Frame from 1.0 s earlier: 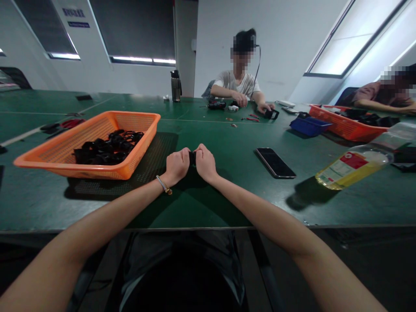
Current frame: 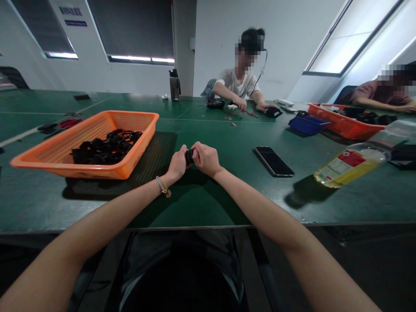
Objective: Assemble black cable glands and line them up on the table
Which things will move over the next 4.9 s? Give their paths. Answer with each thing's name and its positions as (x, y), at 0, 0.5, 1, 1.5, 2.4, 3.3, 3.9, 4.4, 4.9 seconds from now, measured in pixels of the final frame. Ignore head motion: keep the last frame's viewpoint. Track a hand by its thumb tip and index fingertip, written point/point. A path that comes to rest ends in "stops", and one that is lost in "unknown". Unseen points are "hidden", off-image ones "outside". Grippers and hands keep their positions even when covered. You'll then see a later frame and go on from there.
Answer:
left hand: (184, 144)/(193, 159) (182, 148)/(188, 156) (186, 151)/(187, 155) (184, 146)/(190, 158) (183, 149)/(188, 157) (187, 147)/(191, 159) (187, 146)/(194, 156) (184, 153)/(188, 159) (183, 148)/(188, 157)

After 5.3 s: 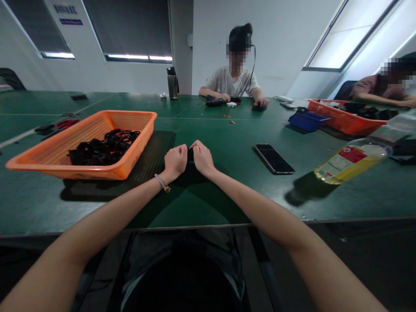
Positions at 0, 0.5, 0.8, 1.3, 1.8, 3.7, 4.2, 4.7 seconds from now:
black cable gland: (190, 154) (195, 148) (218, 136) (227, 136) hidden (227, 135) stops
left hand: (183, 145)/(188, 154) (183, 143)/(186, 143) (185, 146)/(187, 146) (192, 154)/(192, 152) (180, 142)/(177, 142) unknown
right hand: (194, 145)/(190, 152) (190, 156)/(191, 147) (213, 139)/(217, 134) (227, 142)/(233, 129) (216, 142)/(215, 129) (198, 158)/(191, 151) (195, 157)/(189, 150) (196, 154)/(191, 147)

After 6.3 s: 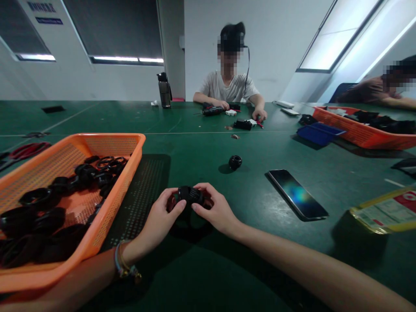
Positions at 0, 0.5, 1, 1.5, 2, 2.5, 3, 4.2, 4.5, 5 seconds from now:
left hand: (184, 200)/(182, 193) (185, 202)/(183, 194) (184, 201)/(183, 183) (182, 201)/(184, 187) (182, 201)/(185, 186) (183, 202)/(183, 192) stops

